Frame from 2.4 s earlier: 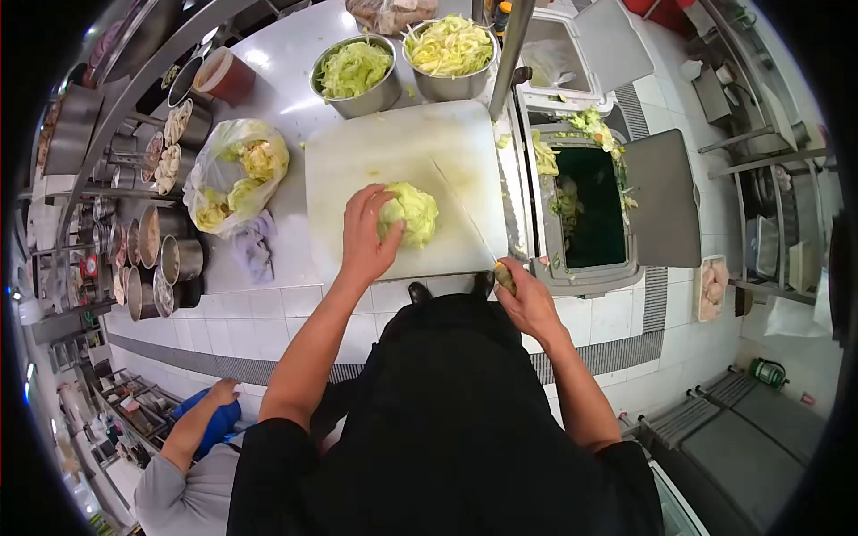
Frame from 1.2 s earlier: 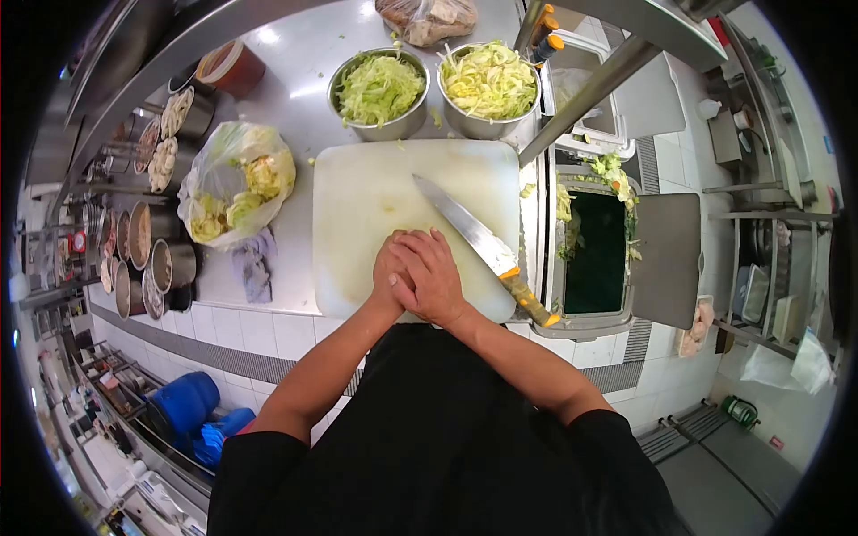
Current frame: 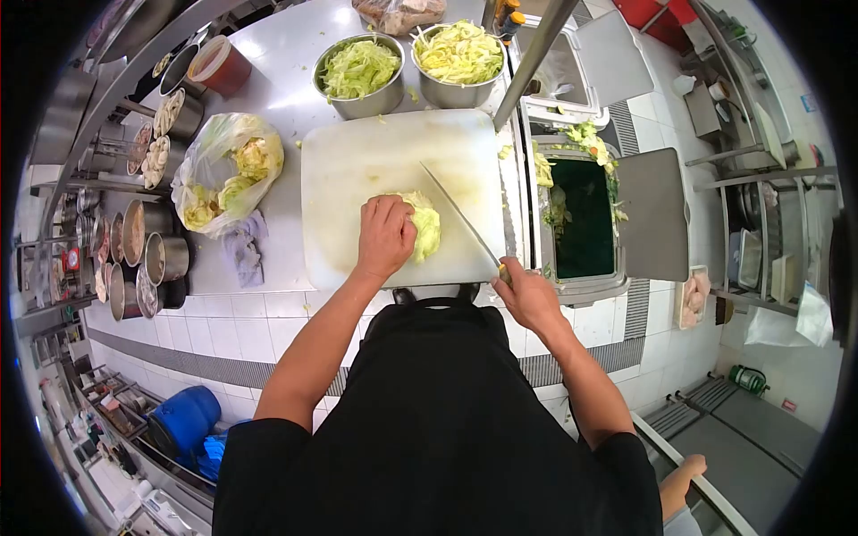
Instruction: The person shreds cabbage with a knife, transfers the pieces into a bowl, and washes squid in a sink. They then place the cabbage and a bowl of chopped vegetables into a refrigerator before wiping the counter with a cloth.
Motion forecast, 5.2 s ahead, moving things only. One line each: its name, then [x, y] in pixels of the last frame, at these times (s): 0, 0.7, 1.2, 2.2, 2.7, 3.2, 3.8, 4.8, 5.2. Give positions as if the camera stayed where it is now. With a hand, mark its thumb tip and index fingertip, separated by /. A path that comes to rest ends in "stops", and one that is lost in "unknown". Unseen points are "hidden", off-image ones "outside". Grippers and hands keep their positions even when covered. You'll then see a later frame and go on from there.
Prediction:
large knife with yellow handle: [477, 236] [472, 229] [468, 247] [430, 209] [419, 211] [417, 215] [445, 232] [443, 231] [424, 219]
pale green cabbage: [412, 226] [410, 222] [409, 221] [418, 213] [421, 210] [418, 208] [420, 205] stops
right hand: [499, 279]/[506, 262] [494, 271]/[502, 255] [502, 292]/[514, 279] [456, 243]/[468, 235] [449, 243]/[460, 235] [447, 246]/[457, 239] [480, 270]/[492, 263] [482, 276]/[494, 266] [451, 246]/[463, 238]

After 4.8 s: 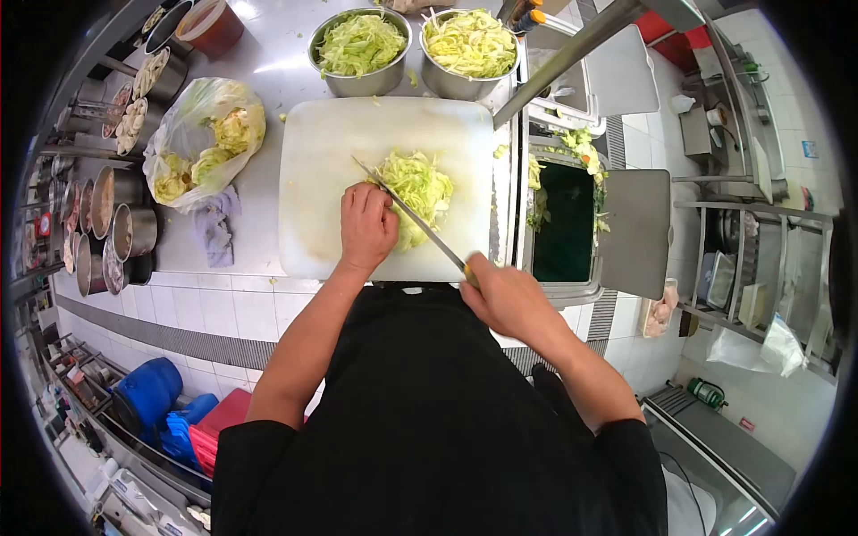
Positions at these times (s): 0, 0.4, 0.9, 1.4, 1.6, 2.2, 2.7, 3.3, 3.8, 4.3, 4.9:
large knife with yellow handle: [432, 233] [410, 215] [407, 216] [431, 245] [405, 215] [405, 221] [430, 246] [422, 242] [424, 245] [416, 239] [406, 233]
left hand: [386, 209]/[388, 203] [385, 208]/[388, 202] [379, 208]/[382, 203] [381, 211]/[384, 203] [379, 209]/[383, 203] [379, 213]/[382, 206] [379, 216]/[382, 206] [378, 217]/[379, 207] [377, 221]/[379, 211] [376, 222]/[376, 214] [375, 231]/[378, 219]
right hand: [469, 287]/[483, 277] [437, 248]/[449, 240] [433, 250]/[445, 242] [463, 292]/[476, 283] [431, 250]/[443, 243] [430, 260]/[441, 253] [465, 298]/[477, 287] stops

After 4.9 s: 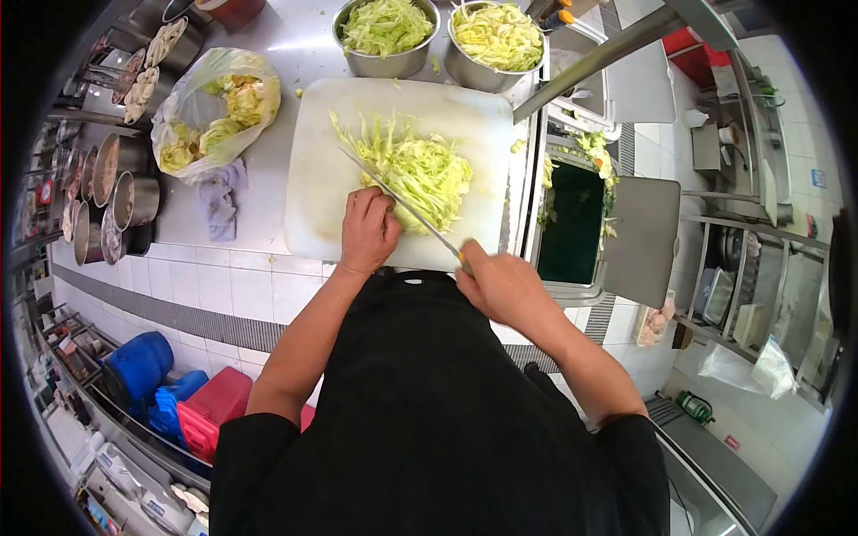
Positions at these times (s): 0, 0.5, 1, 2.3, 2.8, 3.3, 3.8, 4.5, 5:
large knife with yellow handle: [421, 218] [412, 208] [404, 205] [425, 236] [404, 212] [395, 209] [397, 213] [392, 208] [389, 211]
right hand: [467, 273]/[479, 262] [449, 251]/[460, 241] [434, 237]/[444, 227] [458, 277]/[472, 266] [437, 254]/[449, 244] [427, 247]/[439, 237] stops

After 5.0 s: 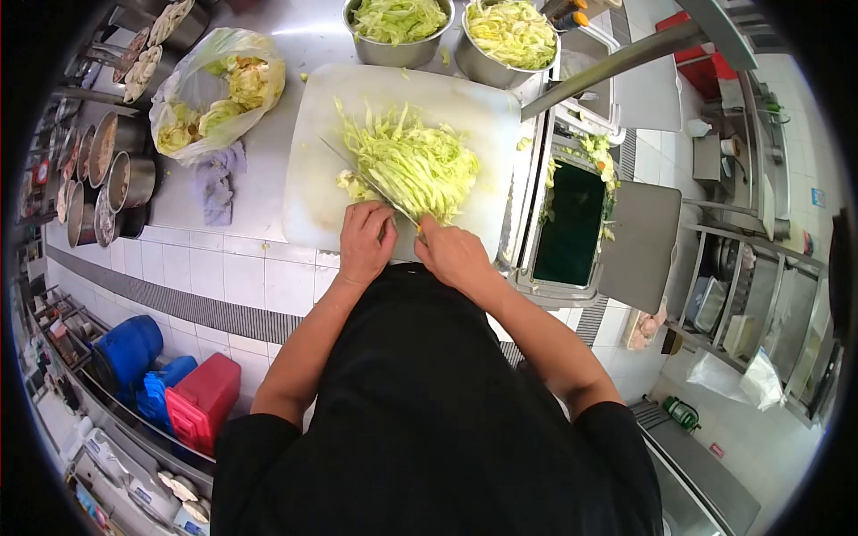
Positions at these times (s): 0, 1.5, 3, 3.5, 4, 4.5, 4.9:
large knife with yellow handle: [391, 202] [509, 223] [511, 194] [516, 203] [471, 142] [511, 224] [444, 222]
pale green cabbage: [417, 165] [431, 170] [409, 14] [412, 8] [402, 10] stops
small cabbage scraps: hidden [399, 153] [399, 153] [399, 153] [399, 153] [415, 193] [387, 188]
left hand: [388, 220]/[389, 210] [422, 199]/[464, 173] [420, 32]/outside [422, 31]/outside [333, 130]/[320, 107] [408, 175]/[414, 152] [377, 228]/[366, 157]
right hand: [424, 240]/[436, 232] [512, 273]/[522, 273] [519, 245]/[527, 243] [522, 255]/[531, 247] [495, 197]/[500, 183] [504, 268]/[520, 251] [448, 274]/[455, 261]

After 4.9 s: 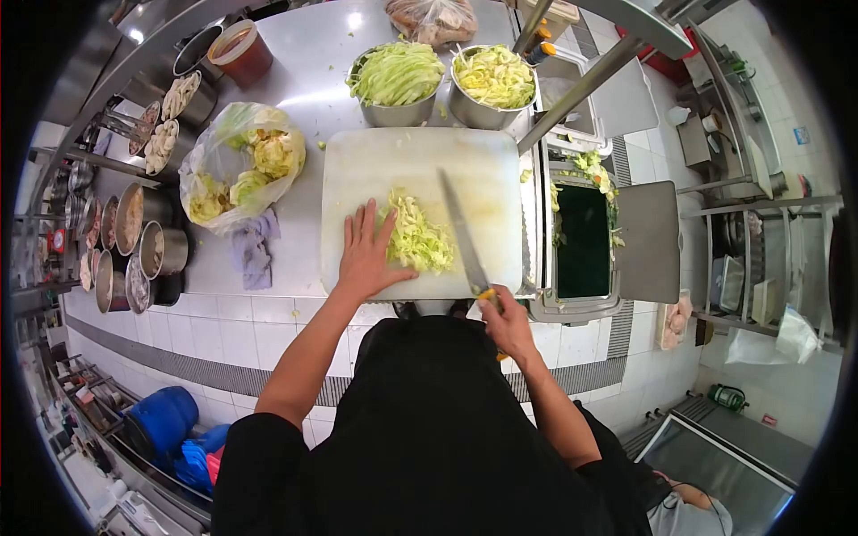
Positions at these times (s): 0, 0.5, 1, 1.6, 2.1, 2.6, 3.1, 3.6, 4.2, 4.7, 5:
large knife with yellow handle: [471, 257] [446, 259] [474, 173] [516, 260] [526, 258] [521, 255] [513, 252] [498, 243] [480, 198] stops
small cabbage scraps: [417, 234] [445, 242] [478, 91] [498, 81] stops
clear plastic bag of cabbage pieces: [243, 167] [243, 167] [243, 167] [243, 167] [243, 167] [243, 167] [243, 167] [243, 167] [243, 167] [227, 169] [273, 178]
left hand: [413, 273]/[394, 210] [474, 257]/[452, 218] [493, 97]/[473, 72] [529, 96]/[516, 71] [441, 43]/[433, 33] [429, 54]/[409, 51] [439, 65]/[416, 42] [426, 45]/[403, 30] [199, 199]/[169, 196] [160, 159]/[169, 150] [251, 158]/[249, 128]
right hand: [482, 302]/[486, 290] [450, 304]/[450, 299] [484, 200]/[488, 197] [553, 292]/[551, 287] [560, 294]/[557, 288] [548, 286]/[547, 282] [537, 284]/[537, 280] [517, 274]/[524, 262] [432, 228]/[439, 205] [249, 122]/[260, 132] [215, 133]/[229, 132]

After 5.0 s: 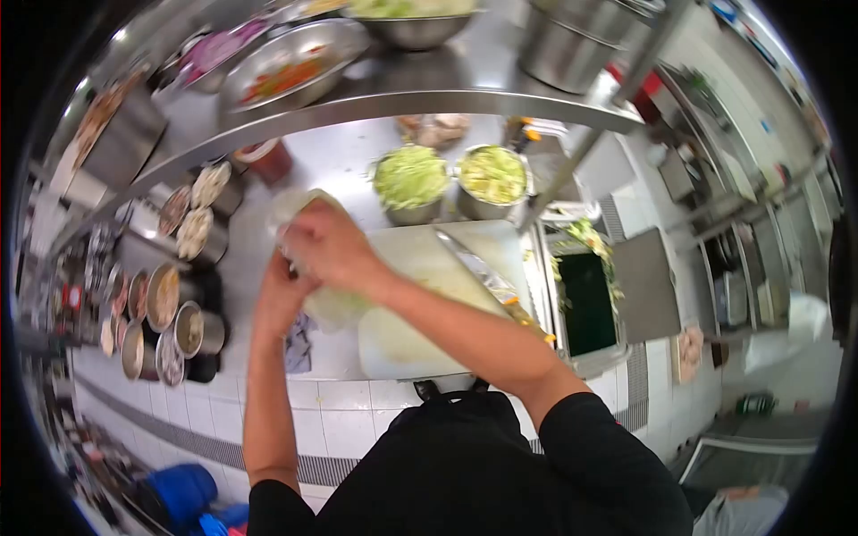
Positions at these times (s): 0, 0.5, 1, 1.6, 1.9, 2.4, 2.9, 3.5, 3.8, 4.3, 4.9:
clear plastic bag of cabbage pieces: [326, 275] [493, 306] [646, 255] [697, 235] [746, 251] [731, 212] [680, 127] [627, 95] [613, 54] [587, 36] [597, 47]
left hand: [315, 259]/[306, 233] [498, 282]/[495, 264] [686, 250]/[678, 230] [717, 219]/[713, 208] [757, 242]/[756, 238] [749, 198]/[746, 195] [689, 115]/[688, 112] [628, 75]/[626, 75] [615, 37]/[614, 37] [605, 28]/[604, 29] [553, 22]/[549, 22]
right hand: [287, 237]/[295, 236] [603, 327]/[595, 325] [699, 384]/[692, 383] [724, 353]/[718, 353] [744, 310]/[740, 308] [741, 229]/[737, 224] [701, 210]/[699, 210] [691, 183]/[691, 188] [653, 97]/[652, 98] [602, 38]/[600, 36] [604, 42]/[602, 43]

